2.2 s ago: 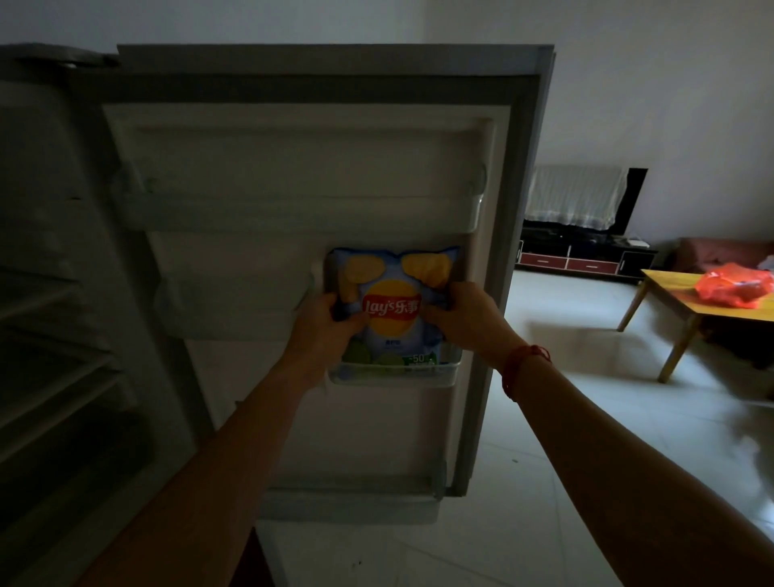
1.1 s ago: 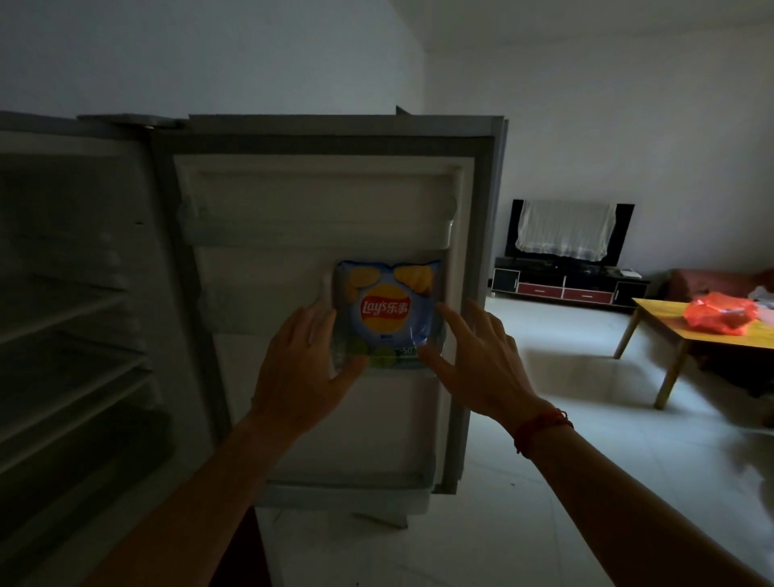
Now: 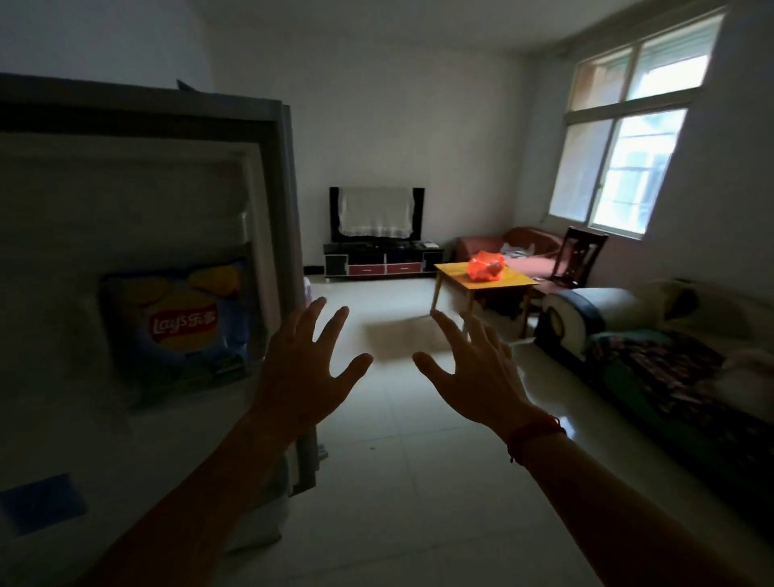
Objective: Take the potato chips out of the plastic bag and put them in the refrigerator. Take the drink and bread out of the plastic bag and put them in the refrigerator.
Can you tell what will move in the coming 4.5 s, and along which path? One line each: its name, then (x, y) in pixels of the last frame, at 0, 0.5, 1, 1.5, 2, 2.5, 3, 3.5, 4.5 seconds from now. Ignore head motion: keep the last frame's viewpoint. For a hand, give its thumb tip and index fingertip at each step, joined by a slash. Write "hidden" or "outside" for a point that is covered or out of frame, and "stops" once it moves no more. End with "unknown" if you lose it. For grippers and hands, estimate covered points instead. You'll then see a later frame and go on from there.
left hand: (369, 353)/(344, 308) (482, 397)/(460, 347) (560, 401)/(531, 353) (556, 362)/(529, 331) (525, 308)/(510, 292) (530, 280)/(517, 269) (528, 257)/(517, 250) (513, 244)/(504, 240) (503, 229)/(495, 226)
right hand: (418, 354)/(435, 307) (549, 408)/(578, 359) (621, 409)/(646, 362) (599, 374)/(616, 340) (561, 317)/(574, 296) (556, 284)/(565, 269) (549, 264)/(554, 253) (529, 246)/(533, 241) (515, 236)/(517, 230)

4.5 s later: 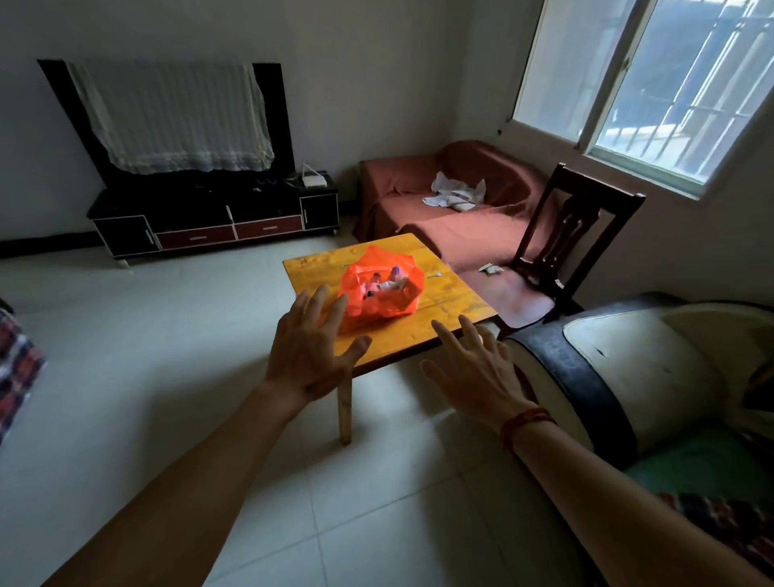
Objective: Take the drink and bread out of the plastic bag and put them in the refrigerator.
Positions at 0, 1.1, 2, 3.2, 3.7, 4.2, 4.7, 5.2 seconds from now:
purple and blue drink can: (397, 275) (397, 275) (397, 275) hidden (394, 287) (376, 255) (352, 176) (341, 109)
bread in clear wrapper: hidden (394, 288) (394, 288) (399, 285) (397, 290) (389, 263) (396, 175) (390, 96)
left hand: (367, 337)/(343, 299) (371, 221)/(358, 213) (380, 245)/(374, 242) (406, 278)/(402, 287) (401, 278)/(389, 286) (385, 252)/(374, 247) (363, 175)/(351, 164) (351, 115)/(341, 96)
right hand: (425, 361)/(437, 316) (399, 238)/(407, 224) (393, 253)/(399, 243) (403, 281)/(404, 273) (409, 287)/(408, 282) (398, 262)/(397, 256) (401, 180)/(403, 169) (393, 100)/(400, 88)

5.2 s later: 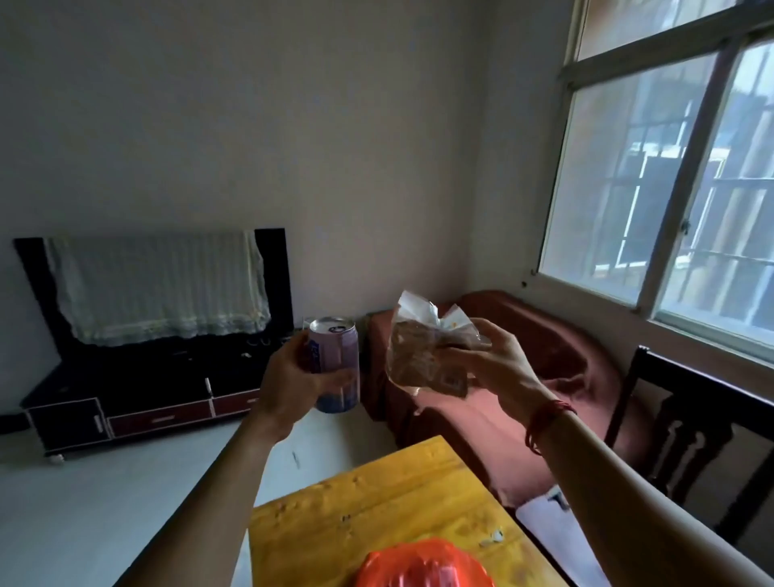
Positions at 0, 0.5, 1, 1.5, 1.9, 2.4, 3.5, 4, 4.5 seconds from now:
purple and blue drink can: (334, 364) (324, 344) (314, 383) (189, 520) outside hidden hidden hidden hidden
bread in clear wrapper: (429, 350) (435, 338) (445, 372) (393, 494) (268, 515) outside hidden hidden hidden
left hand: (353, 383)/(335, 343) (343, 362)/(327, 319) (337, 402)/(314, 350) (227, 542)/(203, 460) outside unknown
right hand: (435, 358)/(447, 331) (439, 342)/(451, 321) (447, 371)/(460, 341) (401, 484)/(422, 425) (277, 507)/(304, 434) outside unknown

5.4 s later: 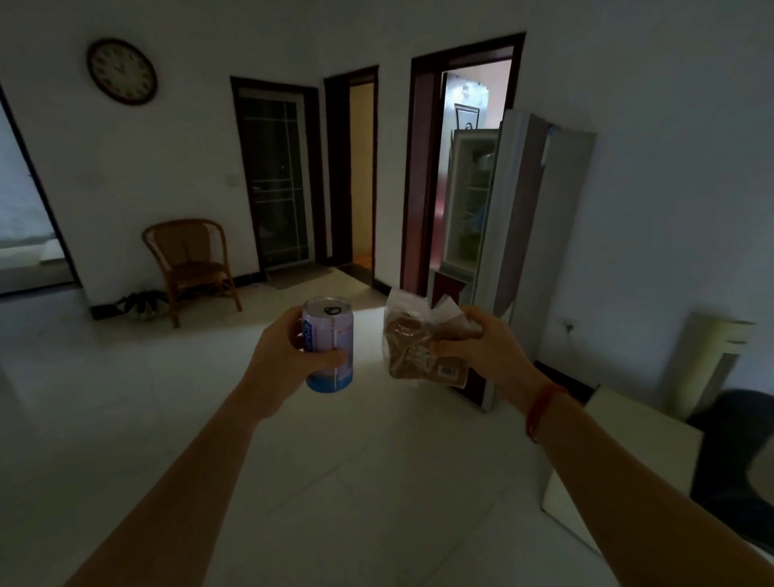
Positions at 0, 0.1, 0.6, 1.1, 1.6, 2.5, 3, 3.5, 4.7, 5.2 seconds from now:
purple and blue drink can: (328, 344) (335, 315) (351, 253) (352, 224) (372, 214) (428, 193) (461, 184) (480, 175) hidden (506, 181)
bread in clear wrapper: (426, 343) (424, 314) (407, 258) (391, 234) (406, 218) (452, 197) (483, 186) (503, 176) hidden (525, 183)
left hand: (343, 364)/(328, 313) (350, 330)/(336, 289) (359, 260)/(351, 236) (357, 227)/(352, 213) (376, 216)/(373, 205) (428, 197)/(430, 186) (460, 186)/(464, 178) (482, 175)/(483, 168) unknown
right hand: (431, 349)/(441, 319) (429, 317)/(437, 293) (408, 255)/(414, 241) (390, 231)/(396, 221) (405, 213)/(411, 207) (449, 193)/(456, 189) (478, 183)/(487, 180) (499, 173)/(508, 167) unknown

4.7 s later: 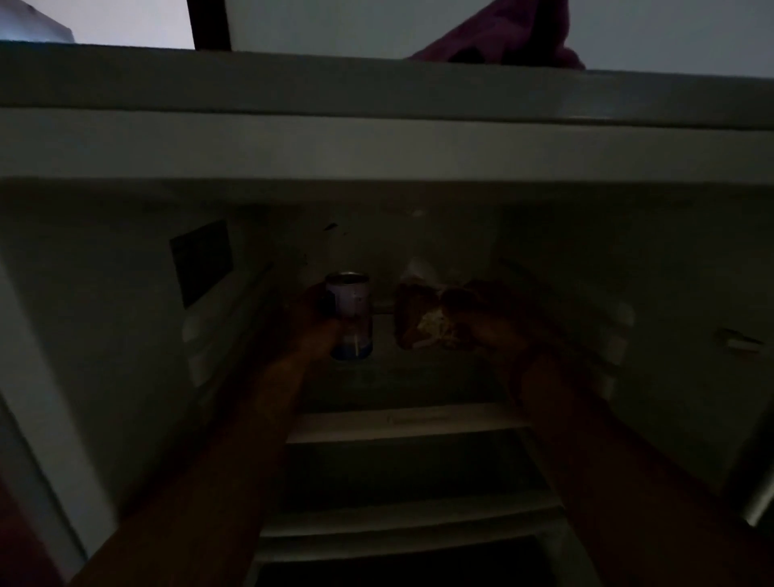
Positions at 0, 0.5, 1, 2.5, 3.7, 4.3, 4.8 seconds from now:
purple and blue drink can: hidden (352, 313) (352, 312) (340, 341) stops
bread in clear wrapper: hidden (431, 311) (432, 311) (437, 334) stops

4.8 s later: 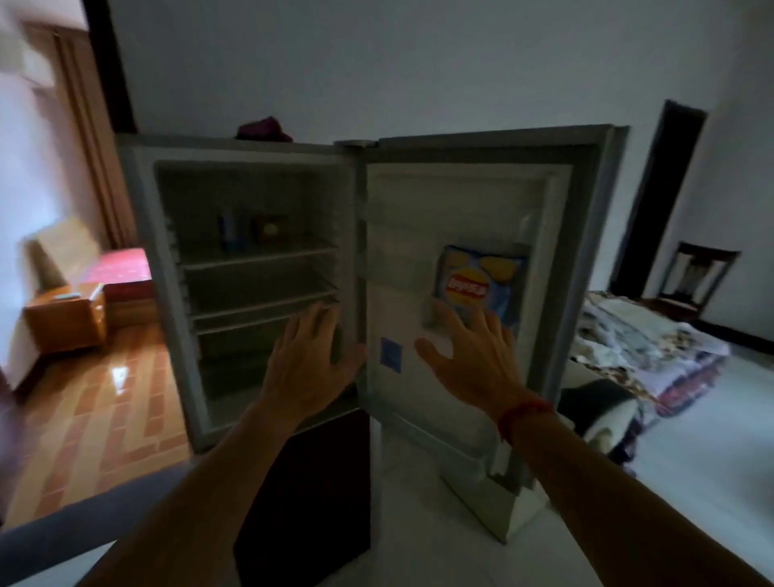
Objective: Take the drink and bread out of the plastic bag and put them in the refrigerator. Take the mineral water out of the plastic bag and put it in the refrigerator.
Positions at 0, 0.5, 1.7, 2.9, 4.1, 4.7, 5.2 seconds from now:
left hand: (368, 345)/(339, 306) (631, 406)/(586, 339) unknown
right hand: (418, 339)/(439, 297) (751, 438)/outside unknown

